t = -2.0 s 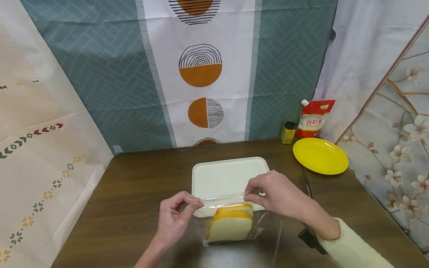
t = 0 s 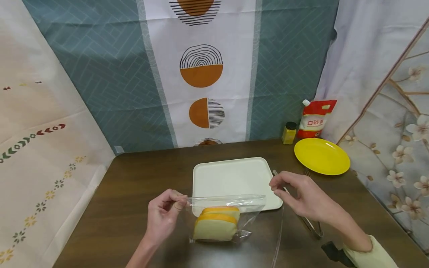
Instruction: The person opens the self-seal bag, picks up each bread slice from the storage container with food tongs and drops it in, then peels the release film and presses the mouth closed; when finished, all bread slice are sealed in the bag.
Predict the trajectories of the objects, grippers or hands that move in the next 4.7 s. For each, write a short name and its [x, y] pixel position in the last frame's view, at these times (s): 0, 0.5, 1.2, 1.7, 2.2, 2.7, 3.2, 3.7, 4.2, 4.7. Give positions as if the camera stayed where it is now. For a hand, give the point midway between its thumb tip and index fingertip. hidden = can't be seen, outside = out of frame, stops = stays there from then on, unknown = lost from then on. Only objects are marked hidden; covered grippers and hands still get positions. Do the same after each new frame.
clear self-seal bag with bread slices: [221, 220] [220, 221] [212, 223] [185, 218] [153, 208] [136, 210] [144, 199] [149, 196] [154, 194] [155, 194]
left hand: [185, 201] [183, 203] [168, 204] [138, 198] [102, 189] [91, 183] [111, 169] [120, 166] [128, 165] [131, 167]
right hand: [270, 194] [258, 202] [248, 196] [218, 192] [179, 184] [161, 182] [168, 165] [173, 161] [178, 161] [179, 163]

